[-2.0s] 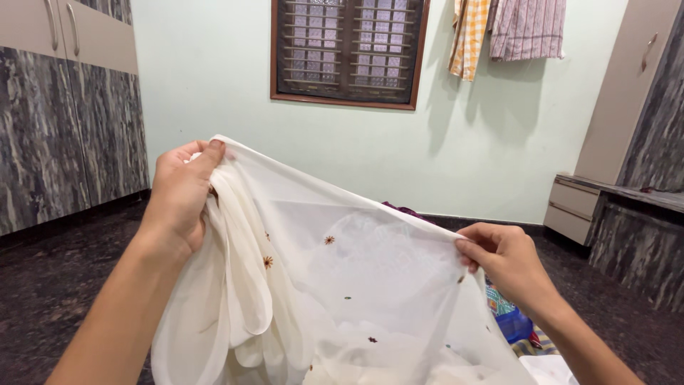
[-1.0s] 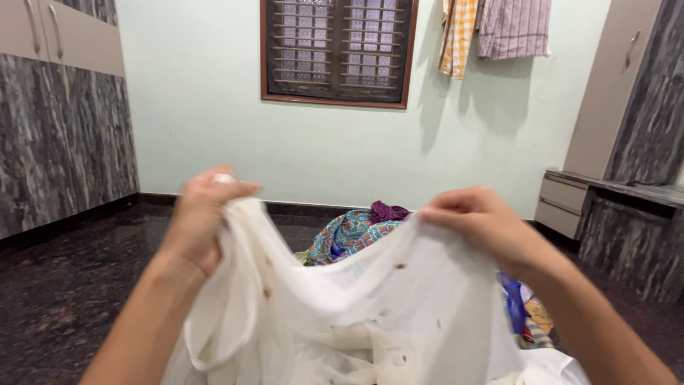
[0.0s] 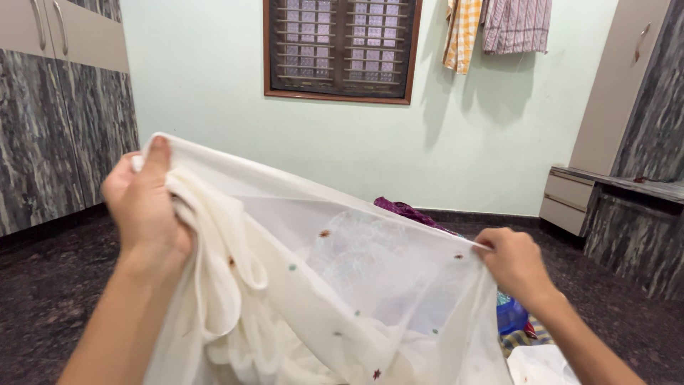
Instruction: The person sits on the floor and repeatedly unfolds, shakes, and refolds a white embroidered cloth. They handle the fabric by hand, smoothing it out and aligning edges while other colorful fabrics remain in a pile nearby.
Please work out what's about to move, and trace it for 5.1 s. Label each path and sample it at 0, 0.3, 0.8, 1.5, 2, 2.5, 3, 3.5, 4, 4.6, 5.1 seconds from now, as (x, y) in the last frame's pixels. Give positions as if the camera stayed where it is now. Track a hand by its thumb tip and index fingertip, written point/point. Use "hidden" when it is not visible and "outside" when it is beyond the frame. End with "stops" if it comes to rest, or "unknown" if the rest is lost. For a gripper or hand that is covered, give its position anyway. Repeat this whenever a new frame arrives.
white embroidered cloth: (315, 283) (370, 273) (346, 304) (332, 288) (363, 297) (368, 303) (352, 287) (325, 278) (352, 296) (365, 296) (290, 280)
left hand: (156, 138)/(167, 154) (126, 159)/(138, 182) (328, 212)/(335, 189) (253, 145)/(260, 152) (193, 152)/(205, 161) (375, 227)/(381, 220) (313, 168)/(322, 179) (142, 157)/(150, 159) (202, 168)/(203, 179) (363, 211)/(364, 221) (143, 131)/(148, 138)
right hand: (477, 248)/(476, 245) (533, 196)/(517, 200) (372, 205)/(371, 228) (422, 301)/(430, 300) (470, 240)/(463, 245) (367, 221)/(365, 234) (400, 232)/(401, 240) (484, 250)/(503, 249) (434, 207)/(432, 214) (380, 214)/(374, 227) (436, 286)/(439, 285)

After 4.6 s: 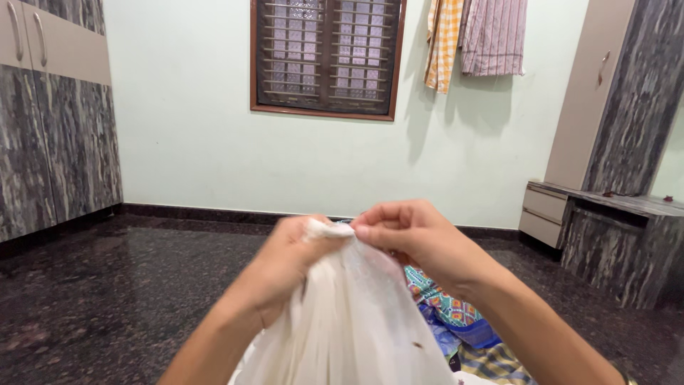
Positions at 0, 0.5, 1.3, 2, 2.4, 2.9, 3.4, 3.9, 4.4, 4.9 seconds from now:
white embroidered cloth: (347, 315) (274, 300) (345, 317) (306, 300) (329, 296) (347, 307) (351, 311) (345, 316) (339, 290) (333, 301)
left hand: (346, 231)/(347, 241) (128, 153)/(133, 159) (339, 238)/(345, 231) (176, 182)/(182, 183) (178, 190)/(177, 192) (212, 204)/(190, 207) (312, 246)/(309, 196) (329, 235)/(322, 240) (193, 207)/(184, 206) (251, 220)/(231, 219)
right hand: (362, 233)/(357, 246) (418, 303)/(422, 302) (333, 221)/(341, 239) (460, 283)/(464, 283) (446, 234)/(446, 229) (464, 235)/(453, 237) (344, 233)/(342, 239) (324, 236)/(322, 242) (471, 228)/(462, 236) (389, 232)/(389, 241)

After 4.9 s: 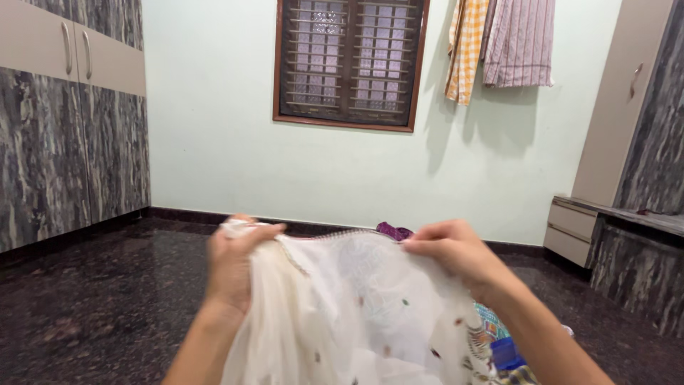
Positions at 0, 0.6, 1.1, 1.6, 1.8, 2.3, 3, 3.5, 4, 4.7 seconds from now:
white embroidered cloth: (353, 310) (354, 328) (358, 305) (407, 322) (483, 349) outside outside outside outside outside
left hand: (275, 228)/(257, 226) (310, 228)/(296, 228) (245, 216)/(230, 222) (486, 287)/(448, 256) (442, 216)/(435, 217) (359, 251)/(369, 264) outside outside (395, 379)/(393, 373) (395, 318)/(390, 313)
right hand: (409, 245)/(408, 253) (382, 299)/(389, 302) (468, 235)/(462, 233) (504, 203)/(502, 205) (501, 196)/(494, 193) (401, 301)/(403, 289) outside/(421, 366) outside outside/(416, 376) (392, 371)/(390, 345)

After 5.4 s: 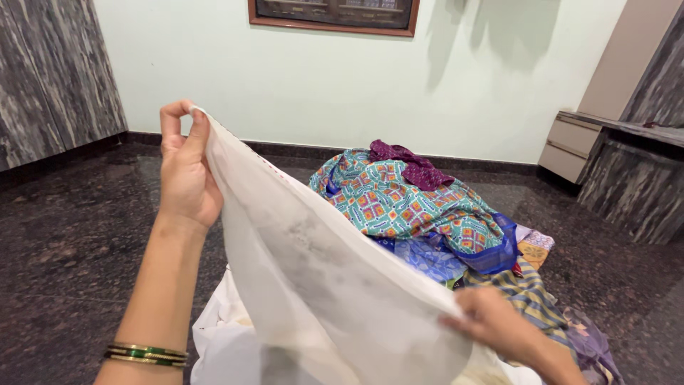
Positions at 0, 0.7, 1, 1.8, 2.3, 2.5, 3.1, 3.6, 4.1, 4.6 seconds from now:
white embroidered cloth: (337, 294) (338, 301) (340, 316) (331, 314) (328, 305) (329, 289) (341, 277) (339, 259) (368, 266) (369, 260)
left hand: (199, 111)/(196, 114) (210, 160)/(206, 159) (251, 164)/(248, 163) (251, 152)/(248, 152) (196, 143)/(190, 142) (170, 148)/(166, 148) (176, 158)/(178, 155) (169, 146)/(186, 147) (343, 203)/(349, 192) (387, 182)/(374, 192)
right hand: (447, 318)/(460, 314) (449, 382)/(445, 376) (367, 315)/(373, 295) (348, 307)/(358, 291) (368, 303)/(366, 299) (433, 267)/(426, 263) (468, 242)/(471, 250) (470, 221)/(466, 228) (359, 195)/(365, 208) (389, 179)/(387, 191)

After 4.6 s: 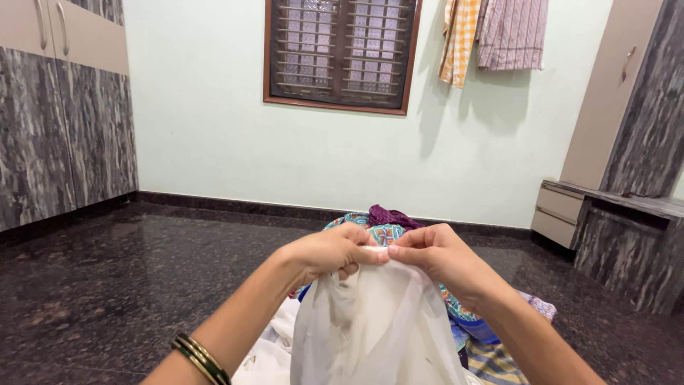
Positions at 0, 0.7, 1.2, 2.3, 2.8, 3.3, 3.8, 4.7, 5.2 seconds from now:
white embroidered cloth: (374, 326) (357, 318) (363, 327) (376, 353) (359, 338) (358, 343) (371, 329) (375, 359) (359, 358)
left hand: (390, 253)/(378, 261) (321, 184)/(318, 193) (308, 195)/(305, 203) (394, 277)/(379, 282) (310, 194)/(305, 209) (298, 206)/(294, 221) (290, 201)/(285, 215) (381, 252)/(366, 261) (331, 230)/(319, 237)
right hand: (391, 249)/(390, 260) (442, 331)/(434, 316) (445, 310)/(444, 309) (409, 298)/(405, 296) (444, 339)/(437, 329) (450, 329)/(442, 326) (455, 270)/(446, 276) (405, 289)/(401, 293) (439, 347)/(434, 337)

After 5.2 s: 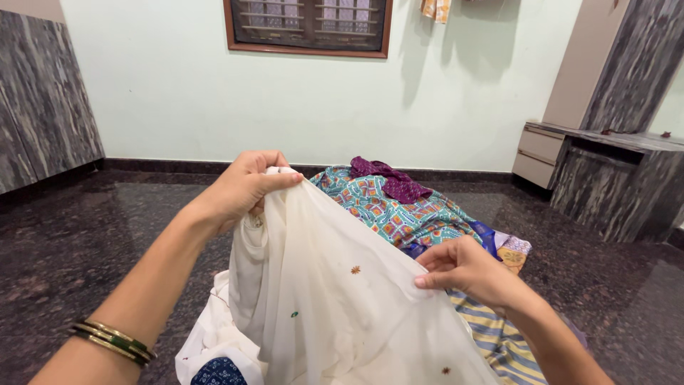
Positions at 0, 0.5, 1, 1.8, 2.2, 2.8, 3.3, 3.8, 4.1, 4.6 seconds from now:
white embroidered cloth: (337, 299) (338, 294) (340, 281) (363, 301) (345, 305) (334, 297) (352, 230) (356, 120) (384, 10) (315, 90)
left hand: (299, 175)/(288, 183) (285, 180)/(275, 189) (257, 162)/(250, 174) (371, 231)/(376, 240) (353, 201)/(347, 211) (262, 157)/(251, 172) (278, 127)/(274, 143) outside outside outside
right hand: (416, 283)/(411, 275) (426, 269)/(429, 275) (441, 247)/(431, 247) (380, 219)/(382, 228) (380, 235)/(378, 239) (414, 270)/(413, 263) (446, 120)/(451, 119) (488, 18)/(485, 20) outside (444, 5)/(441, 9)

